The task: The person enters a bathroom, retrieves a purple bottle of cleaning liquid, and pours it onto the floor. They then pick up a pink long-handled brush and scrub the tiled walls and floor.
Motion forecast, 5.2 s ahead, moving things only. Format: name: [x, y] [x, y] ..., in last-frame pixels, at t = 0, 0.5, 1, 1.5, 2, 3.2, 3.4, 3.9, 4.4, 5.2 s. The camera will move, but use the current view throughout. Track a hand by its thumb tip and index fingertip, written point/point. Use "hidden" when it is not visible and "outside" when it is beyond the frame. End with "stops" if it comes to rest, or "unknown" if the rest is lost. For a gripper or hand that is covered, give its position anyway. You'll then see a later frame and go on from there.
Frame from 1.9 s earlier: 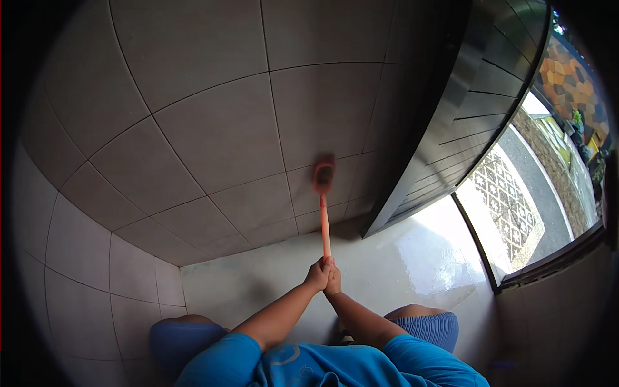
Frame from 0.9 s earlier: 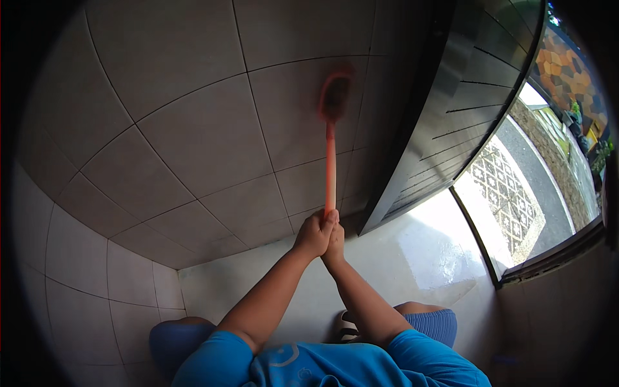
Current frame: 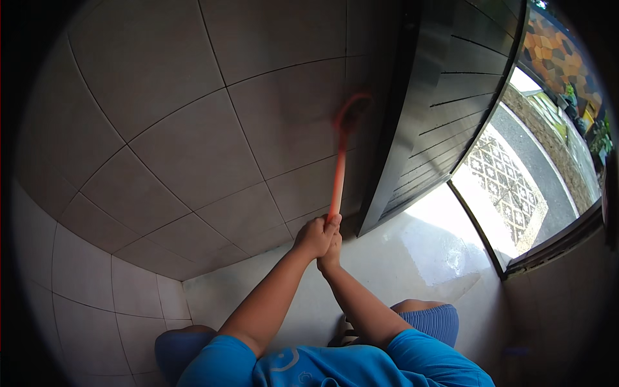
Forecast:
pink long-handled scrub brush: [341, 163] [351, 152] [340, 202] [331, 171] [324, 147] [293, 228] [293, 200] [279, 210] [254, 156] [252, 176]
left hand: [335, 217]/[330, 230] [340, 203]/[339, 216] [331, 242]/[326, 246] [322, 228]/[322, 234] [320, 213]/[325, 223] [306, 261]/[314, 271] [298, 253]/[309, 262] [292, 261]/[304, 267] [268, 227]/[289, 236] [262, 242]/[273, 250]
right hand: [333, 224]/[320, 224] [344, 212]/[323, 219] [322, 249]/[314, 251] [325, 233]/[305, 240] [329, 219]/[309, 227] [309, 272]/[301, 279] [304, 257]/[296, 265] [298, 265]/[291, 271] [282, 234]/[271, 240] [268, 250]/[260, 252]

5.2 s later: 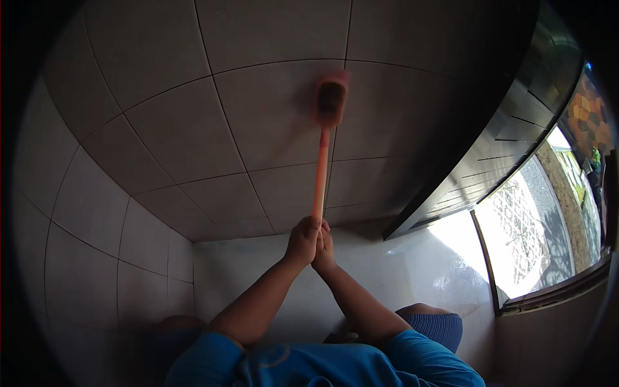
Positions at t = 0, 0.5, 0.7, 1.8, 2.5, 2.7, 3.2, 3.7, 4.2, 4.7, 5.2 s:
pink long-handled scrub brush: [323, 152] [305, 215] [305, 188] [269, 177] [255, 168] [266, 212] [235, 163] [220, 153] [235, 212] [211, 169] [175, 148]
left hand: [318, 219]/[323, 230] [312, 259]/[319, 268] [306, 242]/[314, 253] [281, 236]/[292, 239] [262, 231]/[274, 240] [274, 255]/[285, 266] [246, 227]/[262, 236] [232, 220]/[250, 233] [250, 255]/[267, 268] [216, 234]/[236, 235] [194, 220]/[209, 222]
right hand: [318, 228]/[306, 229] [313, 266]/[306, 263] [309, 252]/[300, 249] [285, 244]/[276, 243] [269, 240]/[260, 240] [280, 265]/[274, 263] [258, 236]/[249, 234] [245, 231]/[237, 233] [259, 267]/[257, 265] [228, 249]/[228, 248] [202, 233]/[203, 216]

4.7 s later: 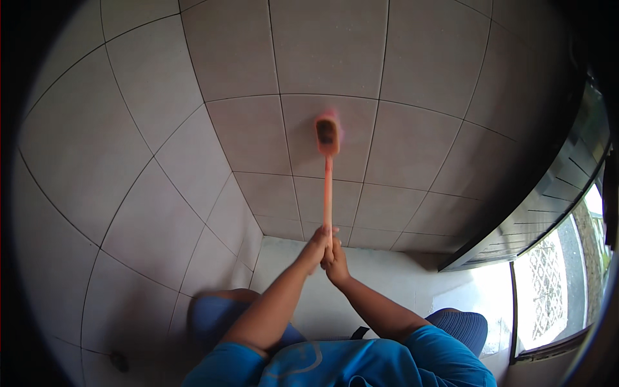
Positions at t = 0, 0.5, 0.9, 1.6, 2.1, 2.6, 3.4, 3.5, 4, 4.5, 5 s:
pink long-handled scrub brush: [329, 172] [306, 144] [316, 207] [301, 210] [289, 167] [283, 136] [252, 146] [279, 150] [241, 148] [252, 160] [283, 183]
left hand: [325, 228]/[336, 234] [310, 211]/[319, 216] [321, 251]/[324, 253] [312, 249]/[319, 255] [298, 224]/[308, 230] [290, 196]/[301, 205] [272, 181]/[290, 189] [297, 194]/[315, 203] [255, 180]/[273, 189] [269, 196]/[283, 205] [298, 220]/[310, 229]
right hand: [325, 244]/[322, 245] [312, 224]/[312, 210] [318, 260]/[318, 252] [315, 262]/[315, 258] [301, 234]/[302, 223] [295, 214]/[296, 202] [300, 213]/[297, 198] [320, 227]/[316, 212] [280, 212]/[277, 201] [285, 227]/[283, 212] [311, 249]/[310, 232]

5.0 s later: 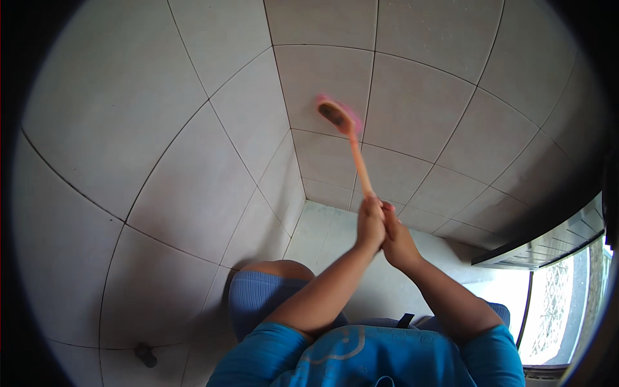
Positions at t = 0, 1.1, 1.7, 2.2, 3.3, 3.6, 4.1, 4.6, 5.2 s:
pink long-handled scrub brush: [356, 150] [371, 177] [375, 186] [369, 186] [359, 191] [330, 184] [354, 197] [366, 207] [366, 213]
left hand: [368, 193]/[378, 204] [381, 211]/[392, 224] [386, 216]/[398, 230] [376, 211]/[385, 220] [365, 215]/[374, 226] [338, 202]/[347, 211] [358, 218]/[366, 226] [370, 227]/[379, 238] [370, 233]/[378, 243]
right hand: [378, 226]/[377, 207] [396, 242]/[395, 231] [401, 252]/[401, 241] [390, 244]/[387, 247] [377, 248]/[378, 247] [356, 231]/[358, 230] [372, 248]/[373, 247] [382, 256]/[382, 257] [381, 262]/[382, 261]

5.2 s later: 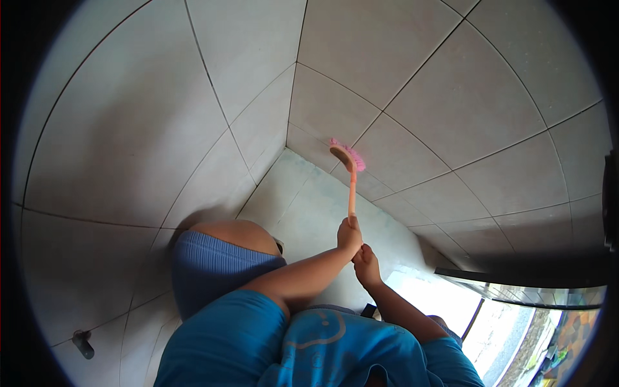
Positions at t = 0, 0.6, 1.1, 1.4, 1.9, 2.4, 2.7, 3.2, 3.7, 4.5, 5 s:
pink long-handled scrub brush: [352, 188] [349, 193] [336, 177] [342, 180] [386, 215] [360, 187] [404, 226] [397, 211] [368, 176] [396, 194] [386, 164]
left hand: [350, 211]/[354, 225] [348, 215]/[351, 228] [338, 203]/[345, 215] [343, 205]/[349, 218] [379, 239]/[378, 251] [366, 216]/[369, 225] [400, 249]/[399, 260] [396, 237]/[397, 248] [371, 202]/[374, 215] [400, 226]/[398, 238] [394, 193]/[396, 207]
right hand: [352, 248]/[353, 246] [350, 249]/[352, 249] [350, 235]/[352, 231] [350, 239]/[354, 234] [373, 272]/[375, 272] [372, 251]/[374, 247] [396, 283]/[397, 283] [397, 275]/[401, 269] [377, 250]/[380, 243] [392, 272]/[397, 263] [396, 250]/[400, 239]

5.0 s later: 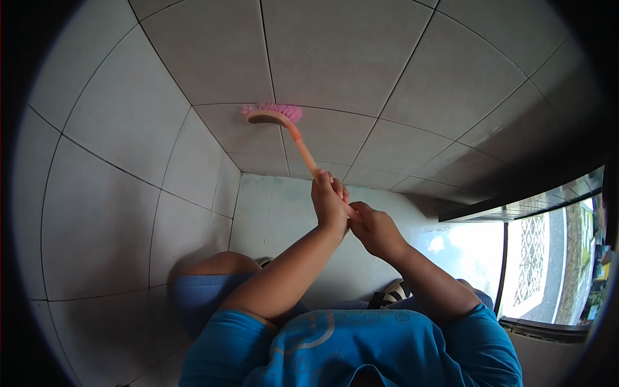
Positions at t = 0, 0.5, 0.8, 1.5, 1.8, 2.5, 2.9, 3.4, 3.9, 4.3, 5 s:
pink long-handled scrub brush: [303, 150] [347, 162] [323, 154] [369, 172] [357, 198] [363, 203] [392, 182] [408, 178] [390, 203] [409, 184] [416, 199]
left hand: [326, 172]/[334, 183] [366, 188]/[370, 199] [349, 179]/[354, 191] [370, 207]/[377, 218] [361, 224]/[364, 237] [368, 229]/[368, 241] [392, 213]/[390, 224] [406, 210]/[402, 222] [399, 224]/[399, 237] [419, 213]/[416, 225] [422, 222]/[418, 233]
right hand: [355, 224]/[357, 211] [383, 243]/[385, 228] [370, 233]/[372, 217] [367, 232]/[359, 240] [358, 246]/[354, 257] [360, 251]/[357, 264] [380, 231]/[374, 242] [390, 229]/[384, 241] [388, 248]/[384, 257] [403, 233]/[399, 240] [408, 241]/[401, 251]

